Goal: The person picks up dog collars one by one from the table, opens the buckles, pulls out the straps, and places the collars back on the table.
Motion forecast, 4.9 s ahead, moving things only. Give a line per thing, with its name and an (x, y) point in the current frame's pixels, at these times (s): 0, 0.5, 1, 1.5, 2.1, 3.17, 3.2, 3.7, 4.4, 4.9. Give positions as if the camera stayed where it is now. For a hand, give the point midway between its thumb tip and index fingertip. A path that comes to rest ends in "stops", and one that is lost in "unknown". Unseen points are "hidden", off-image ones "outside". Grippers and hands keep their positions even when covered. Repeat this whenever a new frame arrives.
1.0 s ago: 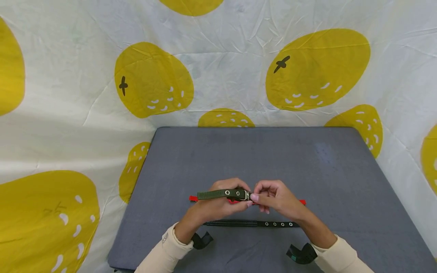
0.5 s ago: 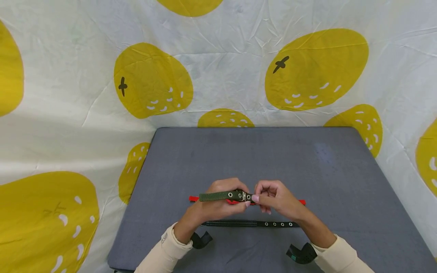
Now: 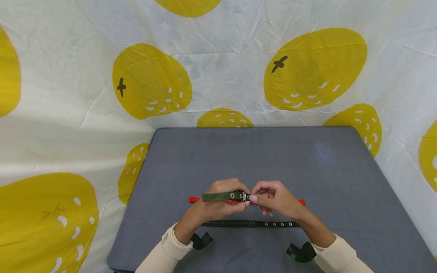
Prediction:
right hand: (259, 201) (262, 202) (266, 202) (266, 202) (257, 203) (262, 202) (261, 201) (260, 201) (266, 196) (259, 199)

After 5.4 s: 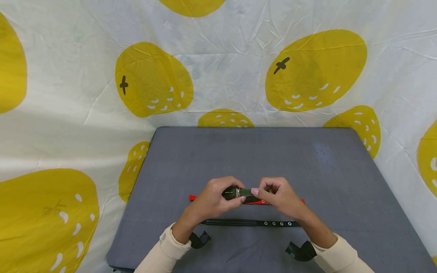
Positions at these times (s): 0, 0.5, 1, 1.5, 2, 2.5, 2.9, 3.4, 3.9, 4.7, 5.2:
olive green dog collar: (244, 194) (246, 193) (246, 196) (246, 195) (248, 193) (249, 188) (248, 185) (248, 180) stops
left hand: (249, 197) (248, 193) (244, 189) (238, 187) (224, 174) (217, 168) (210, 167) (201, 167) (198, 169) (197, 171) (201, 173)
right hand: (264, 196) (271, 192) (276, 189) (280, 186) (286, 180) (288, 177) (295, 172) (300, 169) (299, 166) (300, 172) (303, 178)

